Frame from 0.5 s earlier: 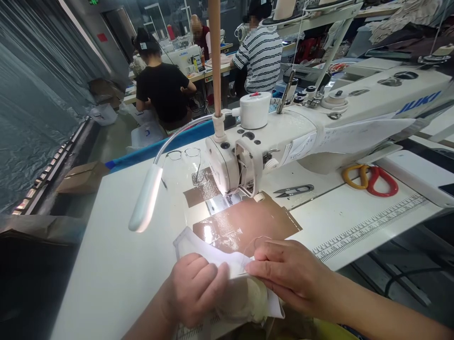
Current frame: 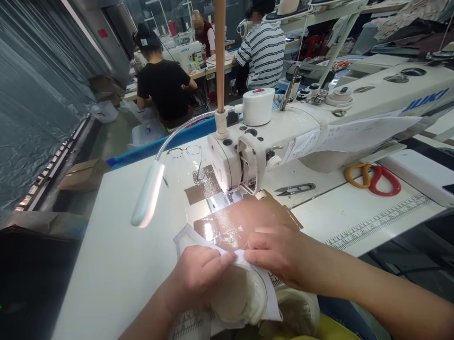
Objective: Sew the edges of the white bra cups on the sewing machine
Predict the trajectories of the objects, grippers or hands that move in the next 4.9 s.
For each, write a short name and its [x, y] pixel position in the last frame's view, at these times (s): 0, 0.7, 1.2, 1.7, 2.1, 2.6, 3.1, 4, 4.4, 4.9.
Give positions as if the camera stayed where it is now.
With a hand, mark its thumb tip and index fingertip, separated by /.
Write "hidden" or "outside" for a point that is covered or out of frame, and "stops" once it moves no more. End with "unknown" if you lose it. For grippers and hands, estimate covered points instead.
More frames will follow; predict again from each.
white bra: [241, 291] [235, 301] [233, 301] [235, 298] stops
left hand: [222, 266]/[235, 256] [227, 255]/[220, 271] [227, 258]/[221, 275] [225, 254]/[219, 272] [226, 254]/[219, 272] [227, 259]/[220, 276] stops
right hand: [266, 256]/[256, 265] [239, 257]/[239, 268] [240, 261]/[232, 268] [238, 259]/[235, 267] [237, 262]/[236, 268] [239, 266]/[235, 271] [237, 264]/[237, 270] [242, 263]/[236, 271] [239, 261]/[236, 270] [240, 263]/[240, 273]

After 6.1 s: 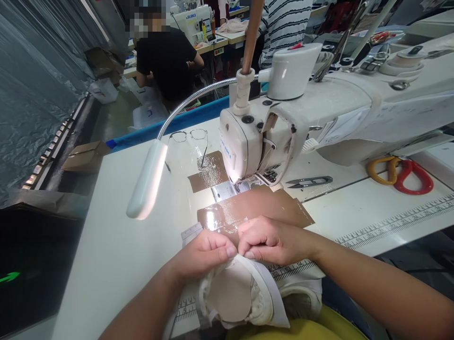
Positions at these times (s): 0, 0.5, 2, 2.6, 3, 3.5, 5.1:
white bra: [243, 293] [244, 294] [250, 281] [252, 280] [251, 281] [251, 281] [237, 287]
left hand: [236, 248]/[223, 265] [236, 250]/[224, 267] [231, 242]/[233, 247] [233, 243]/[235, 247] [233, 244]/[233, 249] [234, 243]/[235, 252] [220, 224]/[223, 236]
right hand: [246, 256]/[248, 264] [245, 258]/[246, 264] [242, 232]/[237, 237] [244, 234]/[237, 241] [243, 239]/[238, 247] [243, 236]/[235, 244] [240, 256]/[233, 266]

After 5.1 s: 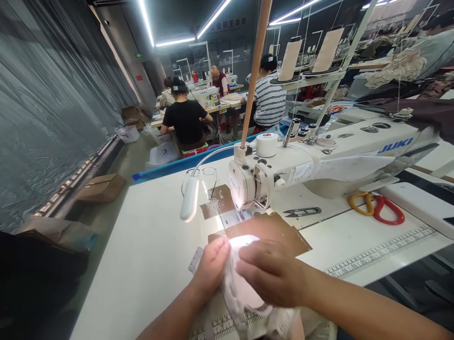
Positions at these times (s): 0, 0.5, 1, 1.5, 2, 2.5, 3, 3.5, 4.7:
white bra: [247, 297] [260, 275] [259, 274] [246, 273] [246, 272] [248, 274] [252, 271] stops
left hand: [231, 241]/[233, 253] [220, 235]/[225, 247] [223, 237]/[229, 243] [224, 237]/[232, 248] [223, 237]/[229, 251] [223, 237]/[231, 250] [234, 262]/[246, 254] [237, 263]/[249, 249] [237, 268]/[244, 250]

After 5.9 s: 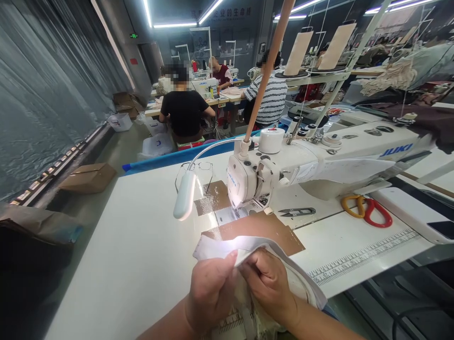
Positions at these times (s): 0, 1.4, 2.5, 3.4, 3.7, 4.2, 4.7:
white bra: [250, 281] [258, 296] [254, 299] [258, 296] [250, 288] [248, 282] [247, 282]
hand sewing needle with white thread: hidden [274, 241] [324, 219] [284, 255] [265, 272] [254, 275] [252, 276]
left hand: [230, 273]/[239, 254] [230, 251]/[234, 246] [228, 247]/[227, 263] [230, 266]/[234, 266] [228, 276]/[235, 267] [228, 282]/[237, 271] [229, 280]/[237, 270]
right hand: [242, 260]/[239, 269] [293, 212]/[290, 221] [355, 200]/[362, 208] unknown

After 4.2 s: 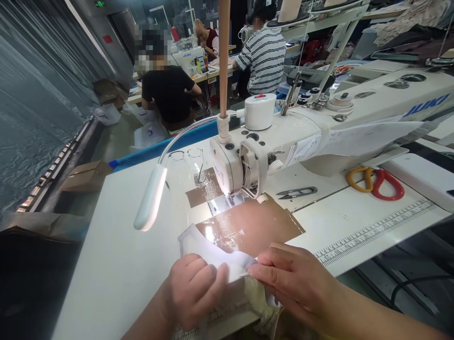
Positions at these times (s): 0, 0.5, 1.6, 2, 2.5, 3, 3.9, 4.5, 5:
white bra: [238, 281] [238, 281] [235, 304] [236, 302] [235, 301] [235, 300] [235, 298] [238, 298] [246, 293]
left hand: [219, 280]/[227, 269] [219, 279]/[227, 268] [227, 259]/[218, 280] [227, 256]/[227, 267] [225, 259]/[235, 268] [226, 257]/[232, 267] [226, 256]/[230, 267] [226, 255]/[230, 268] [227, 249]/[230, 260]
right hand: [267, 272]/[255, 278] [270, 270]/[253, 274] [247, 254]/[250, 267] [241, 258]/[240, 268] [243, 256]/[241, 268] [249, 255]/[247, 267] [240, 260]/[240, 268] [239, 253]/[243, 262] [239, 247]/[237, 253]

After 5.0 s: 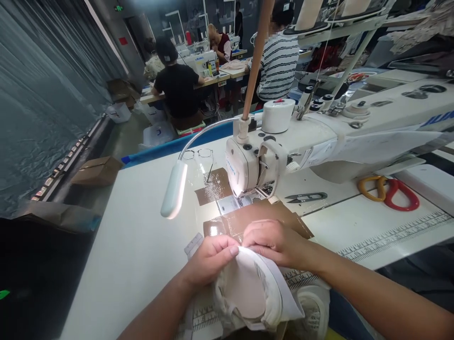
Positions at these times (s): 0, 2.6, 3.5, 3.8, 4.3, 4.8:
white bra: [255, 288] [251, 270] [248, 270] stops
left hand: [238, 246]/[240, 257] [222, 232]/[227, 234] [222, 232]/[227, 247] [222, 232]/[227, 247] [222, 232]/[227, 248] [223, 233]/[230, 244]

